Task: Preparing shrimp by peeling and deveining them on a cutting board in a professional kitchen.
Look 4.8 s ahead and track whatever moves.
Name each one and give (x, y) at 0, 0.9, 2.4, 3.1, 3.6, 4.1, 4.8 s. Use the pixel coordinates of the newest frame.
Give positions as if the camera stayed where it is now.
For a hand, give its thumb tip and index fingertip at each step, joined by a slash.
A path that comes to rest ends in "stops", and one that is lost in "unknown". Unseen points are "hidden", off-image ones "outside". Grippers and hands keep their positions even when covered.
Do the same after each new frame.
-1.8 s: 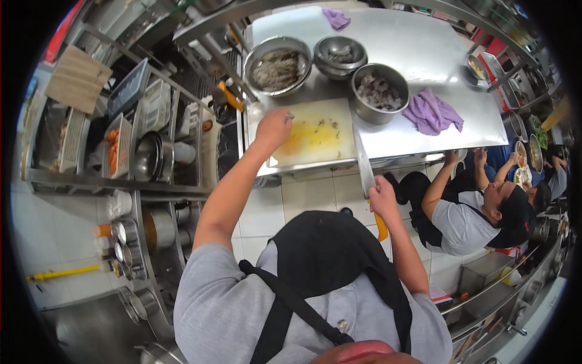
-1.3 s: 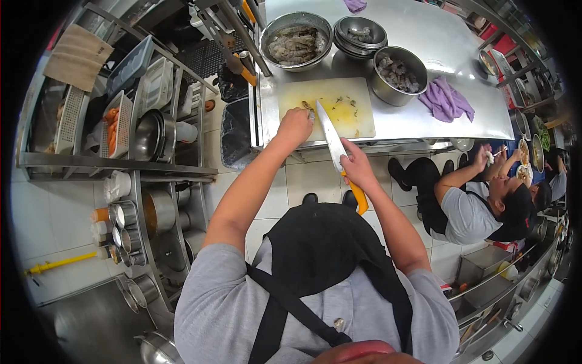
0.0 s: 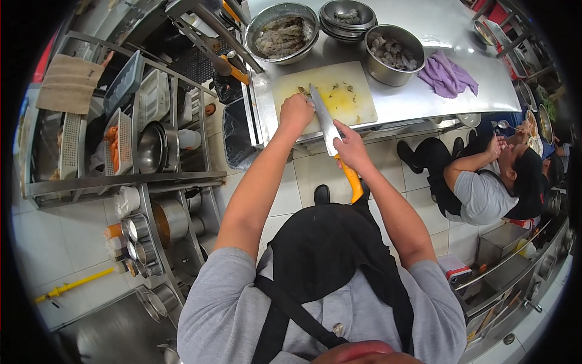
chef's knife with orange handle: (333, 142) (351, 172) (366, 158) (350, 140) (335, 128) (340, 137) (329, 134)
raw peeled shrimp: (308, 99) (310, 104) (306, 98) (318, 109) stops
left hand: (309, 104)/(304, 106) (307, 103)/(301, 101) (304, 105)/(302, 92) (314, 116)/(313, 112) (315, 117)/(314, 113) (312, 120)/(312, 116) (309, 125)/(309, 119)
right hand: (335, 143)/(332, 123) (354, 174)/(347, 153) (369, 166)/(365, 144) (358, 154)/(351, 132) (342, 140)/(335, 120) (346, 146)/(338, 126) (334, 143)/(327, 121)

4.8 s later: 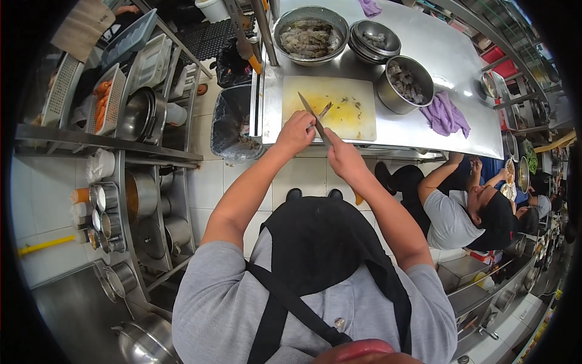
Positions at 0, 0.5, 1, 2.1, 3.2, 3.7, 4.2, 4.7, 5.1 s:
chef's knife with orange handle: (327, 142) (333, 154) (331, 155) (321, 146) (379, 174) (371, 169) (354, 165) (334, 150) (334, 147)
raw peeled shrimp: hidden hidden hidden hidden hidden (387, 76) (324, 109) stops
left hand: (308, 128)/(310, 123) (305, 130)/(307, 124) (302, 130)/(304, 125) (302, 132)/(302, 127) (385, 94)/(383, 90) (386, 65)/(378, 65) (313, 116)/(304, 110) (319, 113)/(314, 112) (319, 112)/(315, 111)
right hand: (330, 151)/(328, 129) (335, 161)/(331, 141) (333, 162)/(329, 143) (324, 149)/(320, 131) (381, 185)/(385, 168) (373, 179)/(374, 160) (356, 172)/(356, 153) (336, 153)/(339, 135) (335, 151)/(338, 133)

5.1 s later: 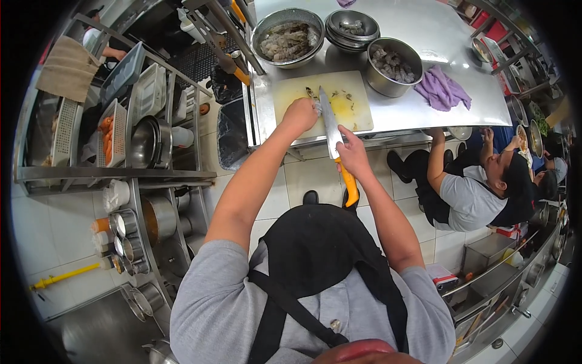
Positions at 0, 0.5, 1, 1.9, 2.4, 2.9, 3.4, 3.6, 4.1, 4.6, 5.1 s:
chef's knife with orange handle: (335, 143) (337, 153) (347, 171) (359, 169) (358, 164) (358, 161) (357, 157) stops
left hand: (314, 111)/(310, 111) (312, 110)/(306, 111) (307, 109)/(306, 107) (307, 117)/(312, 111) (306, 108)/(313, 96) (312, 112)/(310, 107) (314, 109)/(315, 106) (312, 110)/(314, 107) (313, 112)/(315, 106) (315, 110)/(322, 104) (308, 111)/(314, 107)
right hand: (336, 146)/(336, 128) (339, 156)/(336, 137) (350, 174)/(344, 155) (363, 176)/(360, 155) (362, 169)/(359, 149) (361, 165)/(358, 145) (359, 159)/(354, 139) stops

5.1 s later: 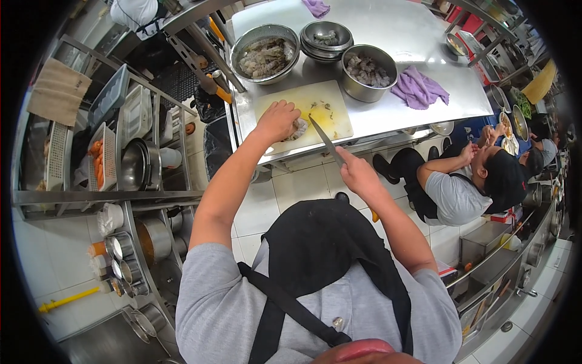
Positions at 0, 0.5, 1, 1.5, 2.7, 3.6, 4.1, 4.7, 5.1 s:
chef's knife with orange handle: (341, 162) (337, 166) (342, 153) (334, 160) (334, 156) (357, 131) (349, 149) (339, 149) (333, 151)
raw peeled shrimp: (300, 127) (298, 124) (297, 123) (297, 123) (295, 125) (279, 115) (283, 124) (309, 125) (310, 123)
left hand: (289, 124)/(295, 119) (290, 135)/(299, 128) (291, 140)/(296, 132) (292, 141)/(295, 133) (295, 131)/(290, 122) (279, 120)/(278, 104) (277, 138)/(275, 130) (300, 132)/(301, 126) (306, 131)/(306, 123)
right hand: (343, 167)/(338, 148) (343, 169)/(337, 150) (344, 161)/(339, 142) (339, 161)/(334, 144) (339, 161)/(334, 144) (363, 141)/(359, 126) (352, 152)/(357, 150) (340, 157)/(344, 153) (339, 162)/(334, 141)

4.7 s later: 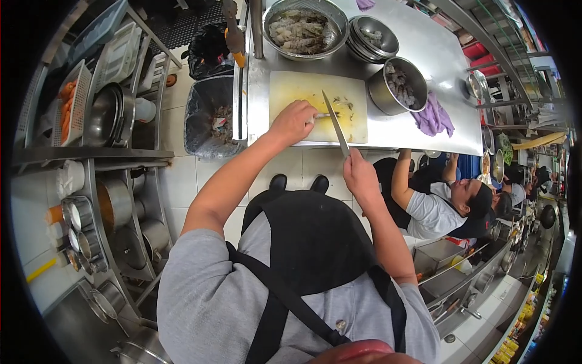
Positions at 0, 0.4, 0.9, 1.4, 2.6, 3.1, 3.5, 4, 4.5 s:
chef's knife with orange handle: (346, 150) (340, 151) (329, 129) (340, 151) (333, 151) (326, 148) (314, 134) (312, 136) (364, 144)
raw peeled shrimp: (321, 116) (322, 114) (320, 111) (321, 109) (316, 111) (315, 112) (313, 110) (312, 109) (310, 99)
left hand: (310, 120)/(312, 115) (315, 121)/(318, 113) (314, 121)/(316, 113) (310, 119)/(312, 113) (303, 124)/(304, 118) (297, 126)/(300, 118) (296, 128)/(298, 121) (294, 128)/(296, 122) (306, 99)/(304, 94)
right hand: (345, 158)/(348, 154) (343, 163)/(344, 141) (332, 140)/(331, 118) (343, 159)/(340, 137) (336, 157)/(331, 137) (329, 155)/(325, 133) (318, 141)/(314, 122) (316, 144)/(311, 124) (366, 152)/(368, 132)

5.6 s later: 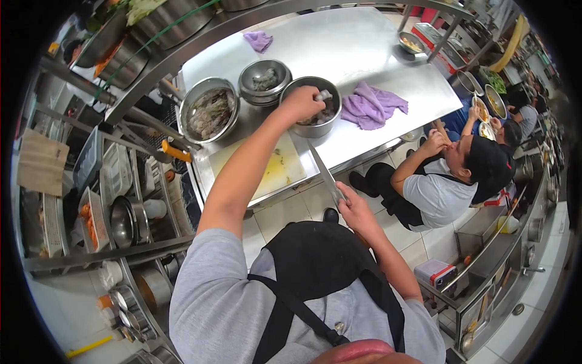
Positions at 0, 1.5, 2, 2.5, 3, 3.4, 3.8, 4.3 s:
chef's knife with orange handle: (336, 192) (276, 192) (280, 200) (283, 206) (298, 219) (306, 215) (308, 209) (311, 204)
raw peeled shrimp: (323, 96) (248, 160) (248, 165) (250, 167) (254, 171) (253, 175) (248, 166) (246, 155)
left hand: (317, 106)/(313, 103) (248, 167)/(245, 167) (244, 167)/(243, 167) (246, 170)/(243, 168) (247, 172)/(245, 167) (246, 177)/(251, 171) (244, 171)/(245, 161) (251, 162)/(247, 150)
right hand: (340, 202)/(337, 184) (279, 194)/(274, 177) (283, 202)/(277, 187) (286, 209)/(280, 193) (303, 222)/(294, 206) (310, 218)/(303, 201) (312, 212)/(305, 196) (315, 208)/(309, 190)

